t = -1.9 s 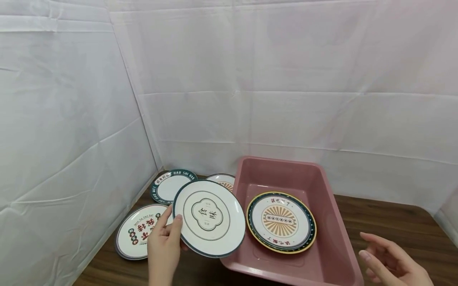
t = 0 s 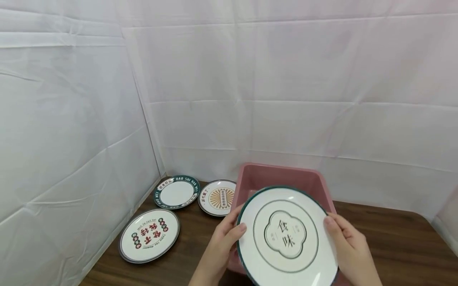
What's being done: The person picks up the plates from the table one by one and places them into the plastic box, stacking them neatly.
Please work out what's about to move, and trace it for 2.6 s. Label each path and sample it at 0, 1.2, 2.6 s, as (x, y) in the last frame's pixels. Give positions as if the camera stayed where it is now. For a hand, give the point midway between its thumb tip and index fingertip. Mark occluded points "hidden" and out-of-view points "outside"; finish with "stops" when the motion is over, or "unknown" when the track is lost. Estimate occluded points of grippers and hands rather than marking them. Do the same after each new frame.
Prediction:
white plate with flower outline: (287, 236) (285, 195) hidden
left hand: (250, 211) (258, 188) unknown
right hand: (322, 213) (312, 188) unknown

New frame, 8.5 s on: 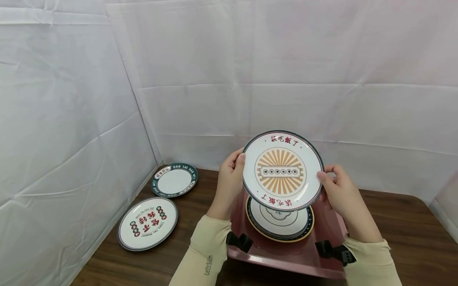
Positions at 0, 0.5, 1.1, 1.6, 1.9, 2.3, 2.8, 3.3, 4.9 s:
white plate with orange sunburst: (281, 171) (284, 169) (278, 186) (279, 203) (279, 205) (279, 208) stops
left hand: (247, 151) (253, 156) (251, 171) (255, 186) (255, 191) (256, 198) (256, 198) (257, 199) (117, 237)
right hand: (317, 170) (317, 164) (307, 181) (307, 199) (308, 201) (307, 206) (306, 206) (304, 208) (398, 220)

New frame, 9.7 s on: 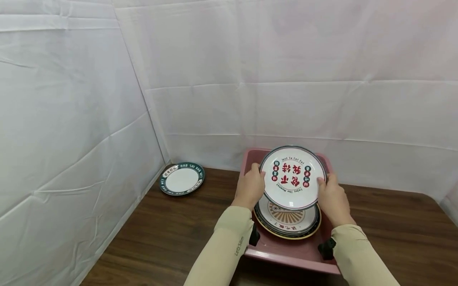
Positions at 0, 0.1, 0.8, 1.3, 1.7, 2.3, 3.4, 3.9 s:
white plate with large red characters: (292, 177) (291, 180) (287, 199) (286, 202) (287, 203) stops
left hand: (262, 169) (261, 171) (260, 193) (261, 195) (260, 195) (261, 194) (262, 192) (255, 162)
right hand: (322, 175) (321, 177) (317, 193) (317, 196) (316, 198) (316, 197) (314, 200) (318, 180)

